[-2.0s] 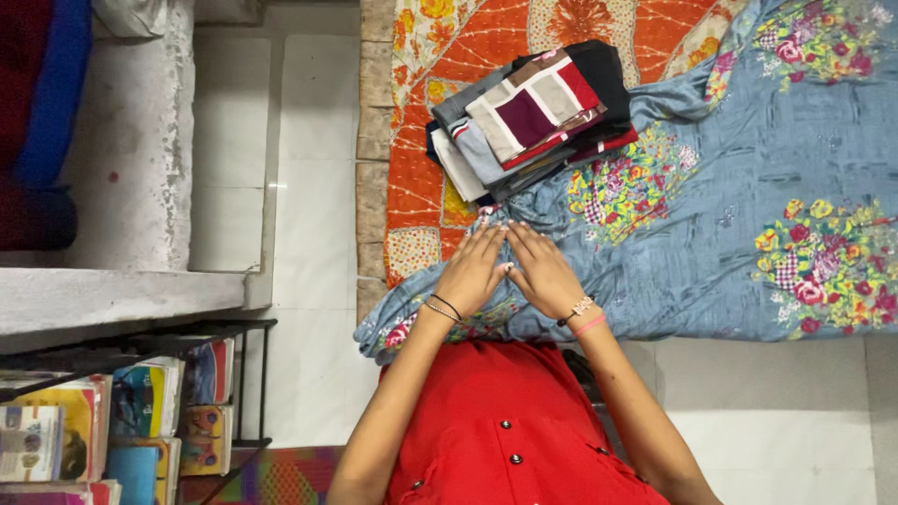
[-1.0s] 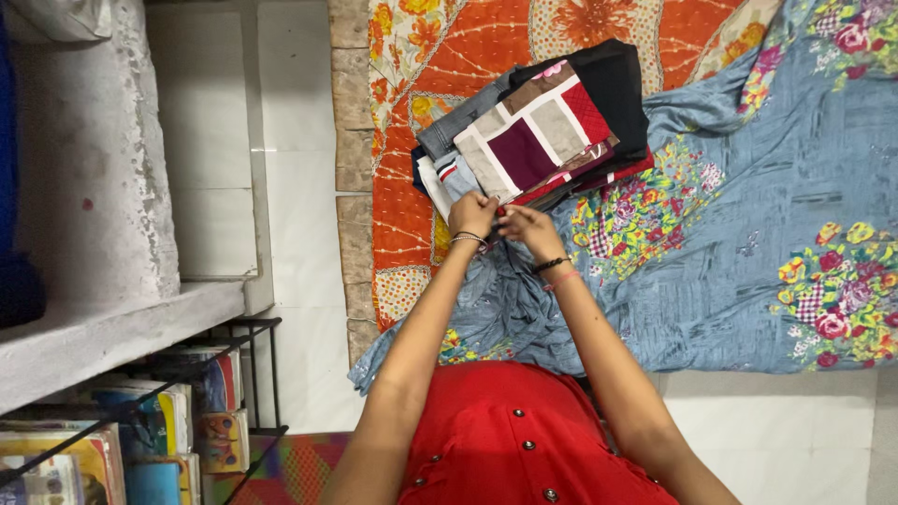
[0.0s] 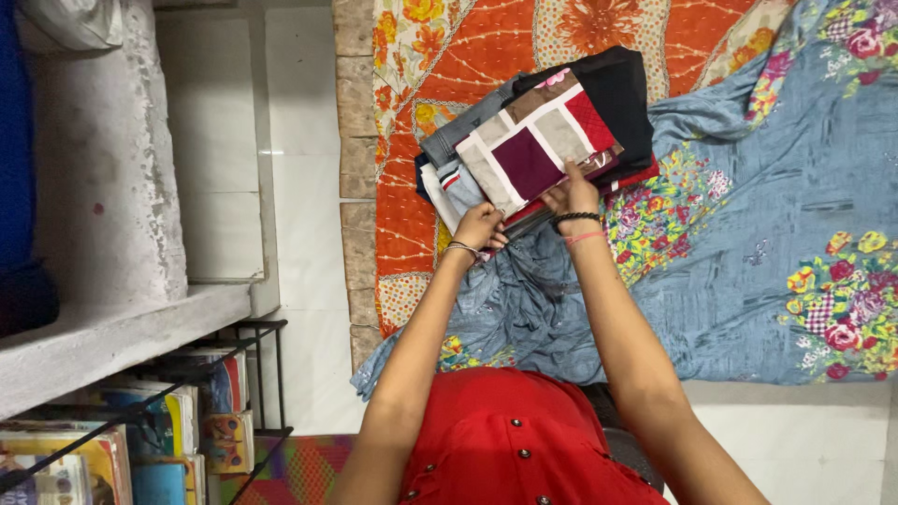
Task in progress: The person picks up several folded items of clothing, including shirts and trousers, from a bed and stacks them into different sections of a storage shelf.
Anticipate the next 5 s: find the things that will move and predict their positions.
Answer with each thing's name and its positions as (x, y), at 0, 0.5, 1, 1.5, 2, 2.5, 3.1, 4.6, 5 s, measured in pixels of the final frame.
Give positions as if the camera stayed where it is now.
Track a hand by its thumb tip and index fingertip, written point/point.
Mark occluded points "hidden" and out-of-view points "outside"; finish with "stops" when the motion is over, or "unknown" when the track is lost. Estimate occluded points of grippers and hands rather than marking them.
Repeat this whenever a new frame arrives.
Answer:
patchwork folded cloth: (537, 143) (527, 144) (522, 143) (471, 213) (396, 276) (309, 274) (215, 162) outside outside
left hand: (501, 213)/(500, 220) (496, 198)/(492, 207) (494, 194)/(472, 173) (433, 291)/(412, 245) (342, 381)/(313, 332) (227, 395)/(202, 345) (136, 276)/(87, 238) outside outside
right hand: (570, 162)/(560, 166) (582, 170)/(577, 181) (593, 157)/(577, 158) (529, 237)/(539, 199) (433, 300)/(441, 258) (327, 306)/(331, 277) (186, 162)/(173, 121) unknown

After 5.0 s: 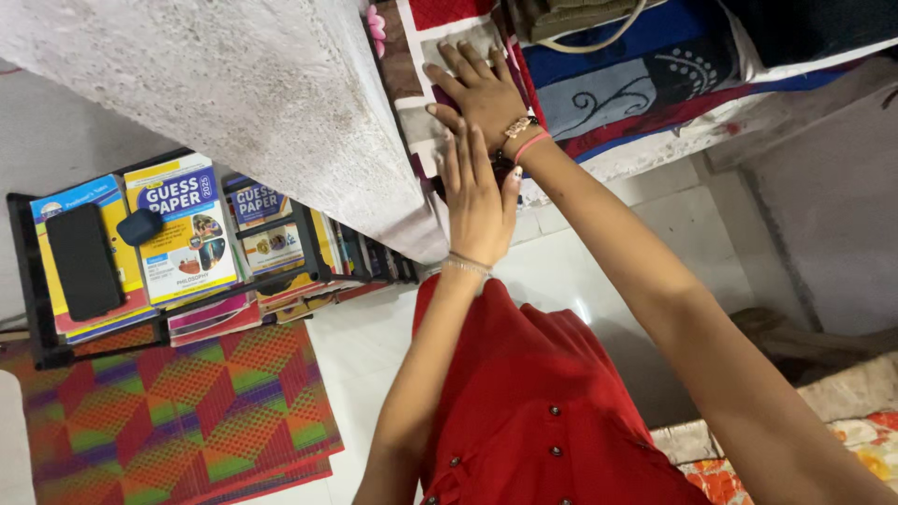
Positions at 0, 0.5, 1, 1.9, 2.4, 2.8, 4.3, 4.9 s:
patchwork folded cloth: (446, 73) (465, 84) (465, 84) (465, 84) (465, 84) (465, 84) hidden hidden
left hand: (515, 176)/(471, 130) (528, 208)/(486, 154) (554, 310)/(535, 262) (527, 446)/(531, 394) outside/(466, 465) outside outside outside
right hand: (431, 109)/(427, 63) (500, 169)/(497, 120) (545, 297)/(542, 251) (528, 442)/(546, 397) outside/(474, 473) outside outside outside

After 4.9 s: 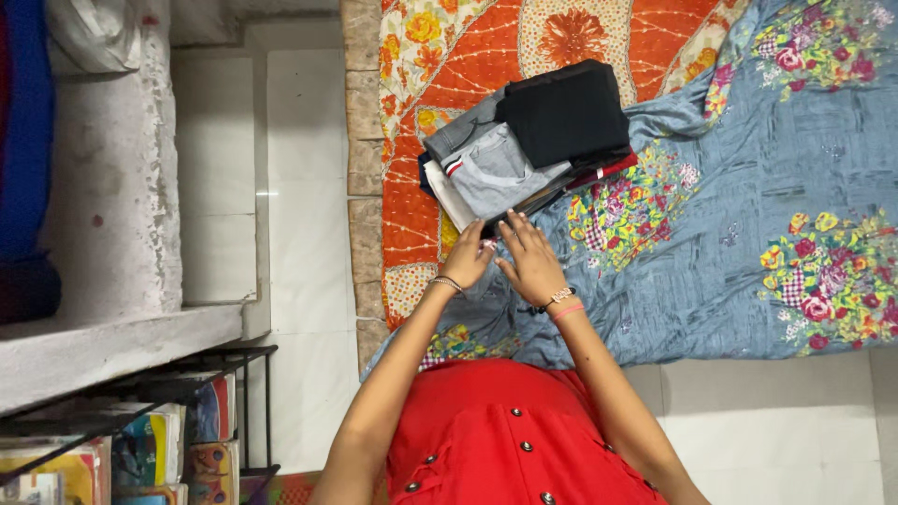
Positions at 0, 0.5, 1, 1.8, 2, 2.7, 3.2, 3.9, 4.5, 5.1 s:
light grey folded T-shirt: (498, 173) (511, 166) (502, 173) (490, 218) (491, 256) (489, 355) (447, 377) (288, 423) (246, 346) (196, 226)
left hand: (492, 247)/(480, 218) (492, 207)/(491, 214) (472, 214)/(472, 207) (452, 229)/(450, 221) (451, 267)/(445, 245) (448, 367)/(431, 337) (397, 385)/(396, 363) (256, 419)/(264, 398) (217, 350)/(229, 334) (173, 242)/(187, 232)
right hand: (499, 263)/(503, 224) (520, 226)/(524, 216) (550, 187)/(541, 197) (538, 232)/(534, 231) (539, 264)/(529, 252) (538, 325)/(525, 305) (495, 329)/(487, 315) (356, 366)/(352, 348) (319, 299)/(317, 283) (272, 193)/(272, 183)

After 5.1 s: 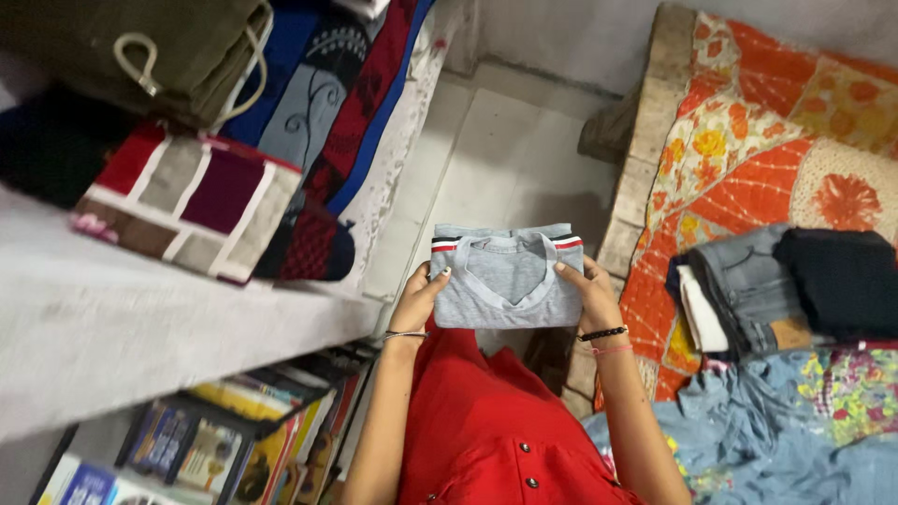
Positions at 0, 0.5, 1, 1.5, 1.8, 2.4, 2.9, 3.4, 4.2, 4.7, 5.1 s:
light grey folded T-shirt: (507, 276) (502, 127) outside outside outside outside outside stops
left hand: (448, 271)/(453, 264) (444, 135)/(449, 130) (434, 34)/(435, 30) outside outside outside outside outside (461, 28)/outside (458, 138)/(459, 86) (476, 196)/(484, 147)
right hand: (560, 266)/(557, 255) (554, 126)/(552, 118) outside outside outside outside outside outside (462, 28)/outside (459, 138)/(465, 85) (477, 197)/(491, 149)

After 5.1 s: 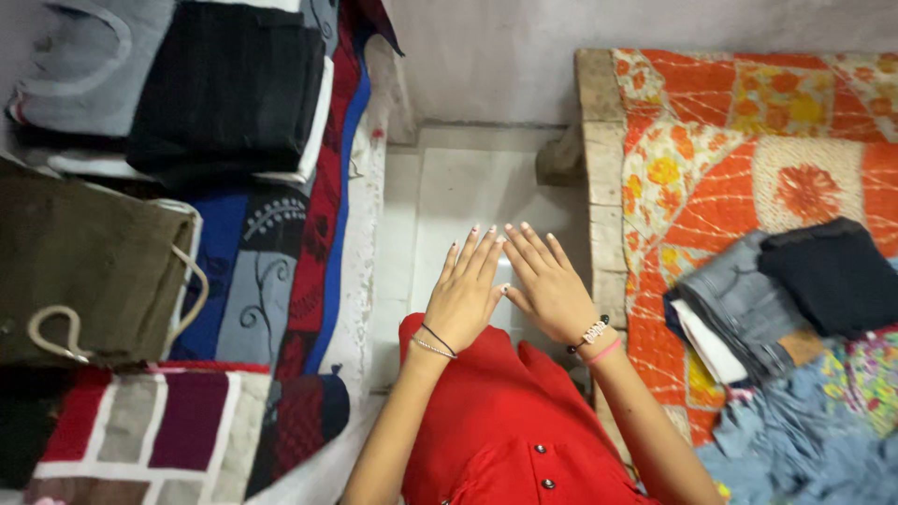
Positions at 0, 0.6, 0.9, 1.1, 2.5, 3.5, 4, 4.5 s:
black folded garment: (833, 275) (833, 275) (833, 275) (833, 275) (833, 275) (833, 275) (790, 283) (815, 277)
left hand: (503, 288)/(499, 239) (524, 416)/(520, 367) (506, 481)/(507, 426) outside/(499, 470) outside/(800, 472) (706, 294)/(696, 271) (710, 293)/(691, 261) (731, 292)/(726, 267)
right hand: (505, 289)/(506, 239) (526, 420)/(530, 367) (511, 484)/(517, 428) outside/(509, 470) outside/(819, 482) (789, 301)/(792, 273) (761, 286)/(746, 257) (775, 286)/(777, 263)

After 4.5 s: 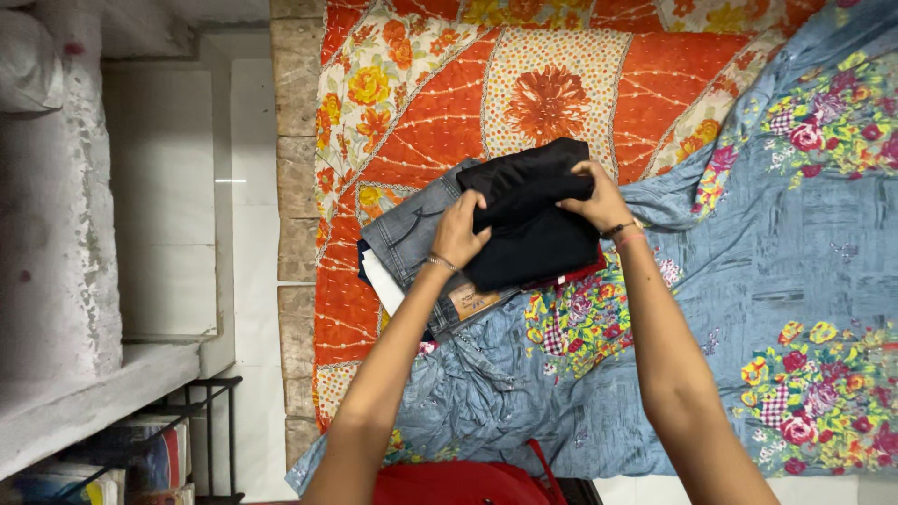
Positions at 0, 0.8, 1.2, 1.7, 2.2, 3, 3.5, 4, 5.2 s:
black folded garment: (530, 233) (502, 279) (468, 452) outside outside outside outside outside outside
left hand: (489, 229)/(479, 201) (466, 253)/(446, 233) (423, 373)/(395, 337) outside/(306, 457) outside (83, 458)/(65, 419) (52, 364)/(36, 326) outside outside
right hand: (561, 206)/(572, 174) (550, 263)/(546, 237) (531, 393)/(526, 350) (450, 498)/(438, 440) outside/(302, 455) (178, 437)/(171, 378) (169, 304)/(146, 254) outside unknown

